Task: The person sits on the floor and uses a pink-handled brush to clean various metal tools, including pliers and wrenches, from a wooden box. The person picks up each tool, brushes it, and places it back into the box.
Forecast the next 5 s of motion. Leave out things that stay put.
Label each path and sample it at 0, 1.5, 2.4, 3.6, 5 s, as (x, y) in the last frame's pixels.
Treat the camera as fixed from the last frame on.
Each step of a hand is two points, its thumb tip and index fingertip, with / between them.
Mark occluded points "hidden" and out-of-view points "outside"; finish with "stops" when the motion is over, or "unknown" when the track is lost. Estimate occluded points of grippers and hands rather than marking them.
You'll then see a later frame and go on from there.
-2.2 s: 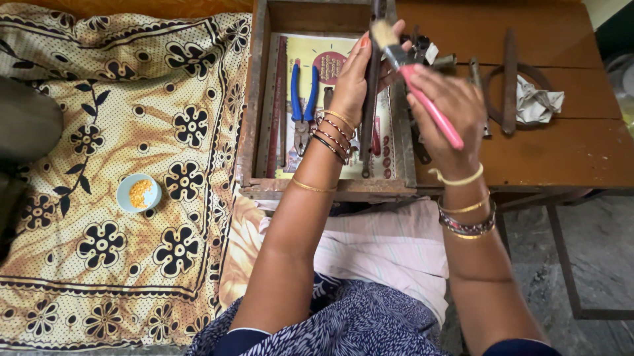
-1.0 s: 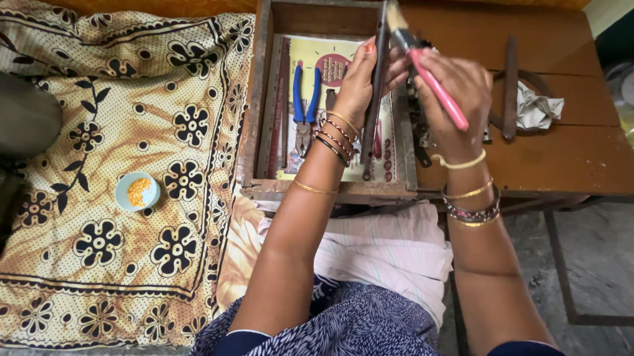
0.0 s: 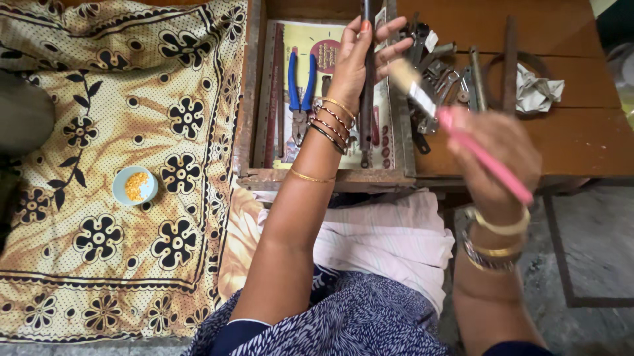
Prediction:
pink-handled brush: (461, 133) (447, 82) (419, 186) (412, 138) (420, 43)
left hand: (365, 26)/(370, 17) (359, 29)/(371, 15) (353, 26)/(371, 12) (349, 24)/(368, 8) (366, 26)/(372, 1)
right hand: (449, 142)/(455, 129) (433, 90)/(446, 72) (410, 191)/(408, 176) (404, 148)/(402, 131) (414, 42)/(424, 35)

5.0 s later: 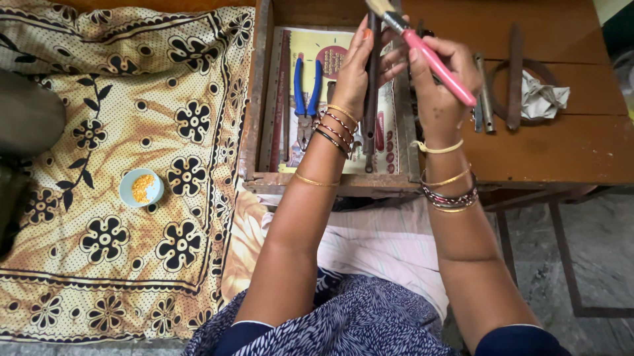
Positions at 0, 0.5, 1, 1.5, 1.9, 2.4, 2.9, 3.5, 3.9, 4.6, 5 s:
pink-handled brush: (421, 49) (419, 137) (465, 130) (415, 58) (427, 171) (458, 94) (421, 67) (430, 191) (470, 120) (421, 140) (467, 172)
left hand: (368, 32)/(374, 8) (360, 32)/(369, 7) (363, 29)/(363, 6) (365, 33)/(373, 10) (359, 35)/(361, 11) (369, 32)/(378, 22) (365, 33)/(378, 19) (360, 31)/(371, 18) (370, 31)/(382, 25) (359, 35)/(375, 21) (353, 31)/(371, 22)
right hand: (414, 49)/(424, 42) (406, 138)/(419, 127) (457, 131)/(464, 121) (405, 61)/(417, 53) (413, 172)/(421, 163) (450, 95)/(463, 87) (410, 72)/(422, 66) (417, 193)/(428, 185) (463, 124)/(475, 116) (408, 140)/(417, 135) (452, 172)/(460, 163)

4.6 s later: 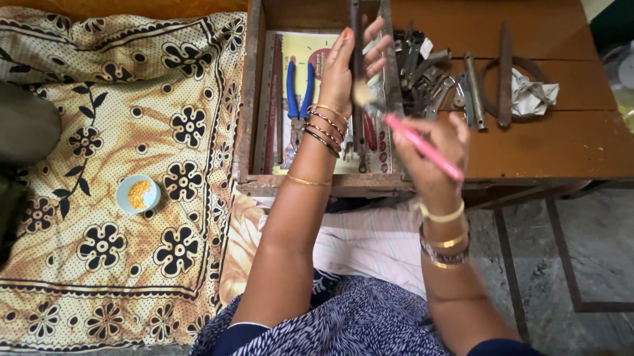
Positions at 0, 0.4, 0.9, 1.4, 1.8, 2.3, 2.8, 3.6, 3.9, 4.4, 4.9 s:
pink-handled brush: (408, 133) (453, 164) (413, 45) (411, 164) (451, 153) (413, 46) (415, 182) (406, 72) (423, 172) (500, 151) (466, 102)
long dark metal tube spanner: (358, 71) (354, 71) (362, 74) (356, 70) (355, 69) (360, 74) (358, 73) (357, 74) (353, 77) (372, 116) (377, 122)
left hand: (347, 33)/(363, 18) (340, 29)/(358, 20) (355, 36)/(369, 33) (345, 28)/(360, 22) (346, 28)/(362, 23) (357, 30)/(374, 34) (345, 30)/(364, 24) (345, 29)/(363, 39) (338, 42)/(351, 41) (370, 82)/(361, 87) (377, 79)/(371, 81)
right hand: (396, 134)/(405, 129) (438, 163)/(446, 155) (402, 46)/(415, 41) (397, 159)/(404, 155) (439, 149)/(449, 144) (401, 50)/(414, 43) (404, 184)/(415, 179) (398, 71)/(408, 68) (410, 164)/(419, 163) (501, 153)/(502, 139) (459, 98)/(454, 96)

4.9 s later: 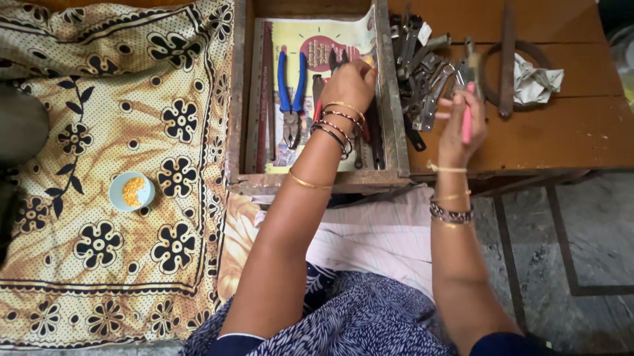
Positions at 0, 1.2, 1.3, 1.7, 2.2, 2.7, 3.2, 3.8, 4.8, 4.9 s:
pink-handled brush: (469, 97) (533, 67) (535, 70) (460, 108) (419, 121) (430, 121) (401, 110) (428, 143) (417, 167) (425, 153)
flat double-ended socket wrench: (428, 49) (474, 42) (473, 37) (401, 63) (344, 64) (352, 73) (349, 81) (345, 74) stops
left hand: (373, 72)/(368, 73) (380, 54)/(389, 53) (378, 52)/(384, 46) (340, 24)/(387, 11) (291, 16)/(337, 26) (314, 21)/(366, 19) (323, 18)/(387, 28) (310, 17)/(368, 22) stops
right hand: (461, 92)/(455, 90) (520, 45)/(525, 48) (523, 54)/(531, 55) (457, 102)/(460, 99) (411, 121)/(406, 113) (428, 125)/(432, 99) (392, 118)/(403, 99) (418, 145)/(430, 131) (402, 161)/(409, 153) (410, 149)/(421, 139)

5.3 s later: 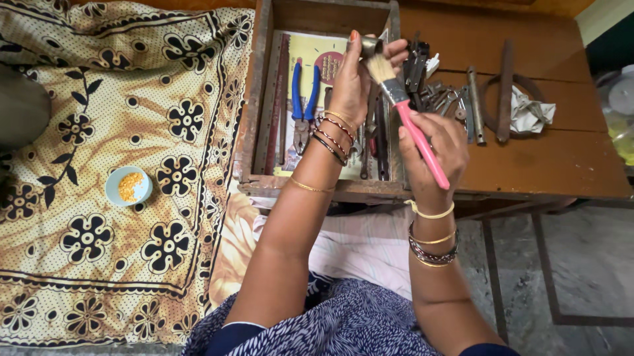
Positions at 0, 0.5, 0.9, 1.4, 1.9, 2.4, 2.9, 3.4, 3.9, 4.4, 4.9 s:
pink-handled brush: (409, 122) (428, 169) (415, 115) (416, 163) (424, 116) (416, 169) (418, 115) (427, 163) (421, 131) (411, 160) (426, 129)
flat double-ended socket wrench: (372, 87) (371, 83) (374, 86) (373, 84) (381, 83) (382, 87) (385, 92) (384, 87) (389, 90) (375, 85) (372, 86)
left hand: (349, 33)/(387, 37) (344, 33)/(370, 35) (351, 37)/(380, 39) (349, 37)/(376, 36) (369, 40)/(379, 24) (391, 49)/(380, 14) (372, 44)/(388, 24) (391, 52)/(381, 30) (381, 48)/(387, 28) (380, 44)/(378, 25) (368, 41)/(372, 29)
right hand: (399, 128)/(412, 116) (414, 165)/(421, 158) (406, 122)/(418, 110) (404, 165)/(410, 155) (414, 120)/(427, 109) (407, 170)/(412, 161) (408, 121)/(418, 108) (417, 168)/(422, 155) (408, 131)/(418, 118) (401, 163)/(405, 152) (414, 133)/(425, 119)

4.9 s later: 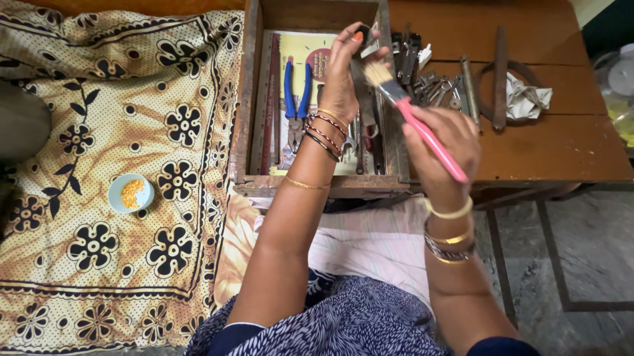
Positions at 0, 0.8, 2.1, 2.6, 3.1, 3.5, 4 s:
pink-handled brush: (416, 122) (438, 163) (465, 127) (478, 130) (454, 146) (434, 134) (445, 146)
flat double-ended socket wrench: (364, 81) (362, 78) (386, 84) (389, 82) (381, 84) (379, 76) (382, 76)
left hand: (356, 36)/(360, 24) (352, 33)/(367, 19) (384, 52)/(383, 74) (386, 52)/(381, 75) (368, 46)/(382, 76) (367, 45)/(383, 76) (367, 46)/(380, 67)
right hand: (405, 126)/(414, 112) (422, 159)/(429, 150) (449, 130)/(465, 126) (494, 127)/(490, 116) (448, 150)/(460, 139) (428, 138)/(445, 131) (434, 150)/(452, 140)

